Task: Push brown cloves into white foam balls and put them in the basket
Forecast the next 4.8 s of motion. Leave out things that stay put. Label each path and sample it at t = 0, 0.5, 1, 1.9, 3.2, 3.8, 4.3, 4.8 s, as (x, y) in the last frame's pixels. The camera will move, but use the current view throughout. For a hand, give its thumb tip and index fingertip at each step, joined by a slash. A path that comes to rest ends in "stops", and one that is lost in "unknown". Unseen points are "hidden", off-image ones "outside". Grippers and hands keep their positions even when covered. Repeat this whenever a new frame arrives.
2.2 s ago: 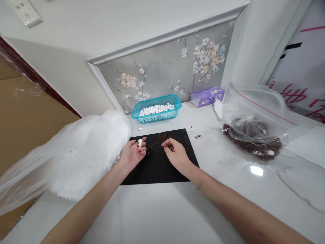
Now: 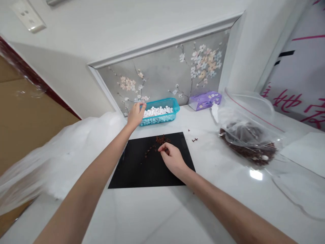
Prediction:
plastic bag of white foam balls: (81, 155) (82, 161) (92, 153) (88, 159) (85, 159) (79, 156) stops
handful of white foam balls: hidden hidden (91, 149) (74, 148) (62, 144) (137, 148) (138, 149) (136, 151)
left hand: (145, 105)/(145, 106) (57, 180)/(57, 184) (94, 153)/(93, 150) (82, 149)/(81, 150) (72, 146)/(71, 147) (142, 148)/(143, 148) (141, 149)/(143, 139) (142, 148)/(139, 135)
right hand: (163, 153)/(159, 153) (162, 156)/(160, 156) (162, 155)/(160, 155) (162, 155)/(160, 156) (162, 156)/(160, 156) (166, 150)/(164, 149) (170, 148)/(168, 147) (171, 147)/(169, 146)

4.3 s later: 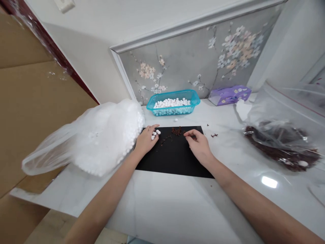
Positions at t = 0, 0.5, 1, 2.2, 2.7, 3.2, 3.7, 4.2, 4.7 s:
left hand: (157, 135)/(159, 126) (157, 135)/(155, 122) (147, 133)/(151, 126) (147, 110)/(145, 107) (152, 108)/(151, 106) (155, 113)/(154, 110) (156, 123)/(156, 128) (147, 132)/(148, 129) (155, 136)/(152, 129)

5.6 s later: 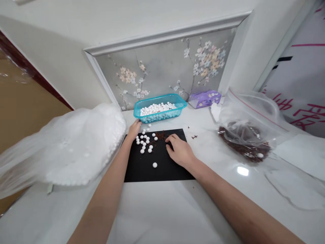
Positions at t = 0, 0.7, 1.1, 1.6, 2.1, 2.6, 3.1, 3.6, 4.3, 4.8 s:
white foam ball: hidden hidden hidden hidden (145, 137) (158, 136) (161, 140) stops
white foam ball: (155, 165) (160, 160) (161, 150) stops
right hand: (169, 144)/(166, 142) (156, 162)/(156, 159) (160, 153)/(159, 144) (168, 145)/(163, 135) (173, 142)/(169, 143) (171, 137)/(169, 138) (168, 137)/(171, 138) (170, 138)/(169, 136) stops

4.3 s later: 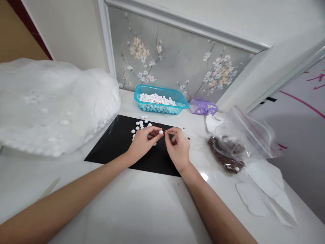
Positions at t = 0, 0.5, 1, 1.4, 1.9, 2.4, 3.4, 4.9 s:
right hand: (167, 134)/(168, 132) (168, 134)/(169, 132) (168, 135)/(167, 133) (168, 134)/(167, 133) (168, 135)/(167, 134) (167, 134)/(167, 131) (164, 137)/(163, 139) (162, 136)/(164, 139)

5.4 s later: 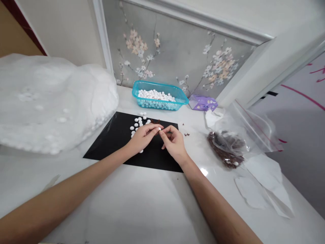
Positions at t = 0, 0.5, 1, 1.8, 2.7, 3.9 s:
left hand: (160, 129)/(165, 129) (160, 129)/(165, 129) (161, 127)/(162, 126) (160, 126)/(161, 124) (163, 130)/(160, 126) (165, 133)/(157, 132)
right hand: (159, 132)/(162, 134) (159, 131)/(163, 134) (160, 131)/(162, 131) (161, 135)/(160, 133) (165, 128)/(164, 127) (166, 129)/(164, 130)

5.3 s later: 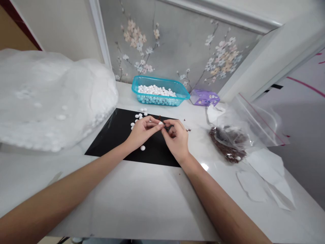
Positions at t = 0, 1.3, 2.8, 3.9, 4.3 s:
white foam ball: (160, 123) (160, 124) (157, 122) (146, 114) (143, 113)
white foam ball: (143, 148) (143, 148) (143, 148) (147, 140) (148, 138)
left hand: (165, 127)/(160, 125) (164, 127)/(161, 126) (162, 124)/(161, 121) (150, 113)/(145, 115) (148, 114)/(147, 114)
right hand: (164, 128)/(164, 124) (164, 129)/(161, 126) (169, 129)/(166, 129) (146, 153)/(144, 153) (151, 139)/(151, 139)

